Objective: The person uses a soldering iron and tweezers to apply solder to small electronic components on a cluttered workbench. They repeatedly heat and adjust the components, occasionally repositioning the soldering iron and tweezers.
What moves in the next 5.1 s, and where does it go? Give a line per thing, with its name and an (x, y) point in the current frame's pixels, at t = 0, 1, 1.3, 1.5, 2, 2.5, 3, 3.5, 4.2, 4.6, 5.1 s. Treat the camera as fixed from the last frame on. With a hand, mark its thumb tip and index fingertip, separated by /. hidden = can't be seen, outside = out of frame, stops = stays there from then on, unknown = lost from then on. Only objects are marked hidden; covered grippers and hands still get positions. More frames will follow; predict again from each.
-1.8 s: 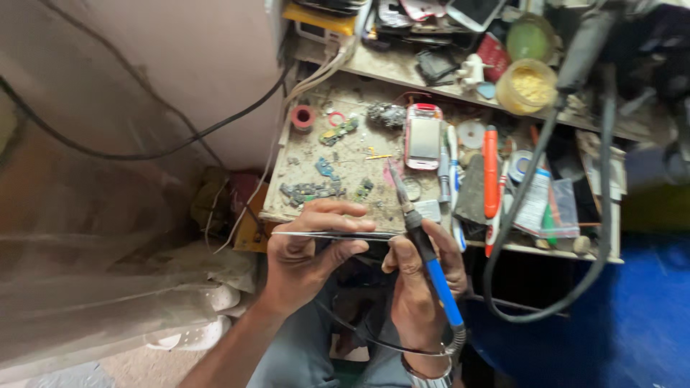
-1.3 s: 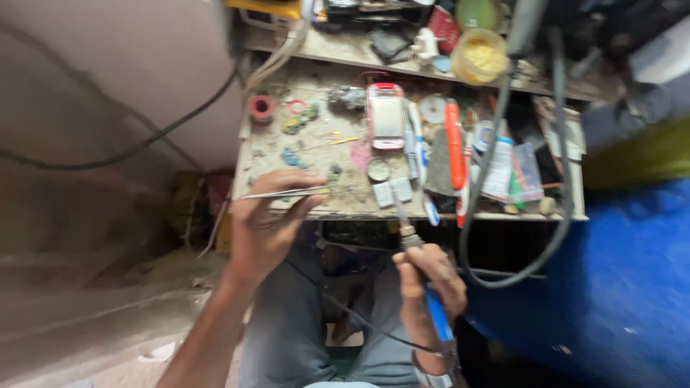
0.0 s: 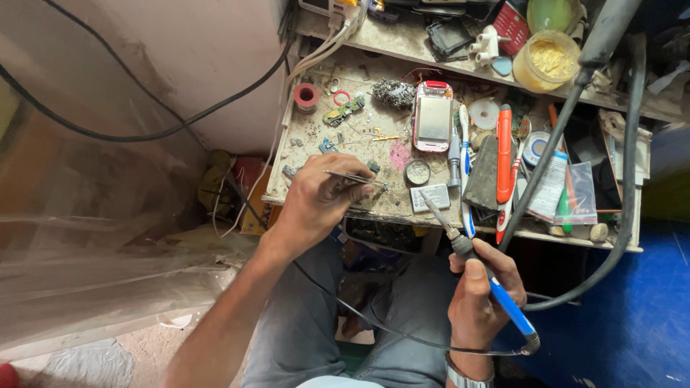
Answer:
blue soldering iron: (485, 276) (455, 291) (452, 292) (471, 270) (451, 261) (441, 248) stops
metal tweezers: (354, 178) (353, 189) (352, 187) (349, 188) (348, 180) (343, 170) stops
left hand: (372, 191)/(367, 176) (371, 205)/(373, 190) (368, 202)/(371, 189) (364, 203)/(365, 187) (360, 195)/(360, 180) (357, 185)/(355, 170) stops
right hand: (473, 260)/(480, 243) (428, 269)/(452, 271) (427, 275)/(453, 273) (449, 256)/(458, 241) (432, 249)/(441, 237) (424, 236)/(432, 226) (422, 235)/(430, 224) stops

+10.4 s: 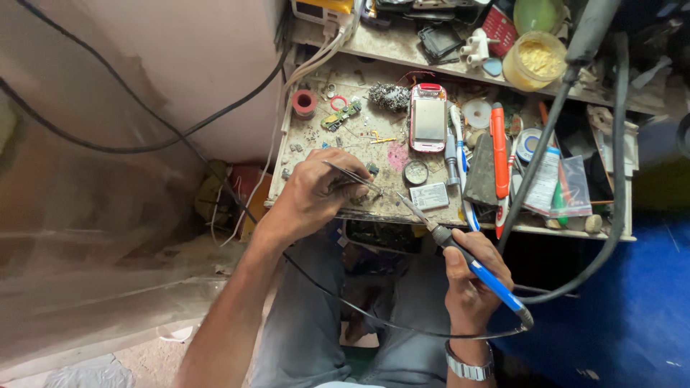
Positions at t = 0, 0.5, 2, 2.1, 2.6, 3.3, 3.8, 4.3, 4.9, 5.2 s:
blue soldering iron: (470, 261) (454, 267) (449, 243) stops
right hand: (448, 247)/(459, 232) (435, 253)/(442, 240) (431, 229)/(437, 217) stops

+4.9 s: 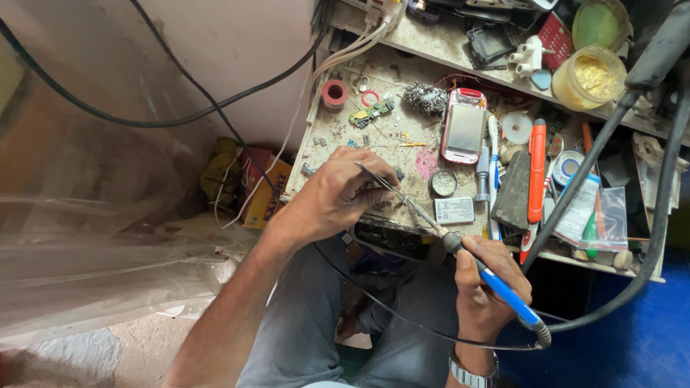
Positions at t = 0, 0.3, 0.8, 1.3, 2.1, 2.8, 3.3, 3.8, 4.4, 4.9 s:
blue soldering iron: (480, 268) (480, 268) (481, 268) (485, 271) (475, 266) (430, 236) (450, 295) outside outside outside
metal tweezers: (378, 178) (379, 178) (379, 178) (380, 180) (379, 184) (373, 178) (317, 230) (336, 362) outside outside
left hand: (392, 198)/(391, 181) (391, 198)/(391, 182) (392, 198)/(392, 182) (391, 200)/(393, 183) (393, 203)/(394, 190) (391, 199)/(389, 183) (350, 230)/(360, 224) outside/(375, 372) outside outside
right hand: (462, 250)/(469, 238) (463, 249)/(470, 237) (464, 252)/(470, 238) (468, 251)/(474, 239) (453, 252)/(472, 230) (413, 225)/(417, 215) (446, 277)/(453, 257) outside outside outside

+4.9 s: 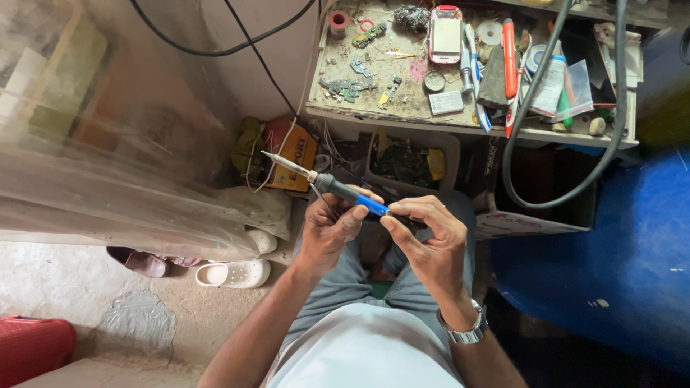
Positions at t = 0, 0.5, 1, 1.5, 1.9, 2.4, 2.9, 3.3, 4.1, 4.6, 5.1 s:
blue soldering iron: (355, 196) (354, 195) (354, 196) (354, 194) (353, 191) (369, 194) (392, 234) (418, 256) (525, 156) (517, 124) (491, 105)
metal tweezers: (323, 200) (322, 200) (322, 200) (320, 197) (320, 194) (336, 196) (362, 230) (376, 262) (343, 170) (360, 77) (369, 30)
left hand: (361, 212)/(364, 196) (361, 212)/(364, 196) (360, 212)/(363, 196) (359, 210)/(362, 194) (356, 204)/(362, 189) (364, 210)/(377, 197) (379, 250)/(399, 239) (393, 276)/(396, 244) (341, 174)/(351, 168) (353, 64)/(359, 66) (381, 34)/(381, 33)
right hand: (385, 220)/(393, 209) (387, 220)/(390, 203) (384, 219)/(389, 209) (383, 221)/(392, 204) (390, 228)/(399, 209) (424, 217)/(425, 201) (399, 248)/(397, 227) (399, 254)/(411, 239) (533, 149)/(509, 136) (516, 109)/(507, 96) (477, 89)/(479, 82)

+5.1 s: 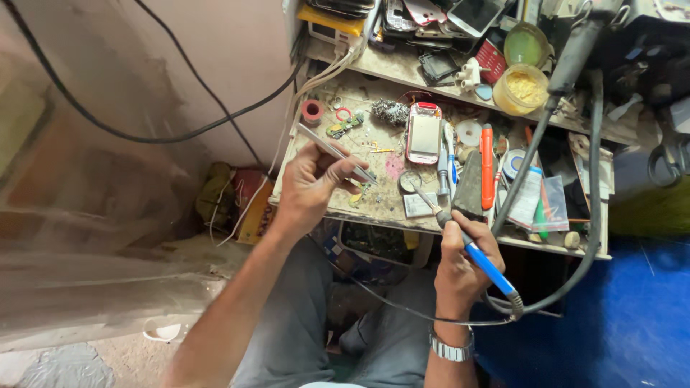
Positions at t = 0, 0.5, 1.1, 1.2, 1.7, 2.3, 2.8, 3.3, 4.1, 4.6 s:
blue soldering iron: (467, 244) (460, 228) (463, 226) (474, 230) (491, 242) (443, 251) (438, 250) stops
metal tweezers: (336, 153) (343, 160) (345, 160) (345, 159) (345, 162) (356, 166) stops
left hand: (350, 161)/(351, 156) (359, 170)/(360, 165) (361, 173)/(362, 165) (362, 172)/(361, 164) (360, 172)/(359, 164) (370, 181)/(365, 173) stops
right hand: (452, 223)/(455, 214) (444, 210)/(451, 201) (448, 207)/(455, 198) (463, 211)/(463, 202) (491, 224)/(476, 217) (425, 237)/(429, 225) (420, 234)/(425, 224) (416, 235)/(422, 224) stops

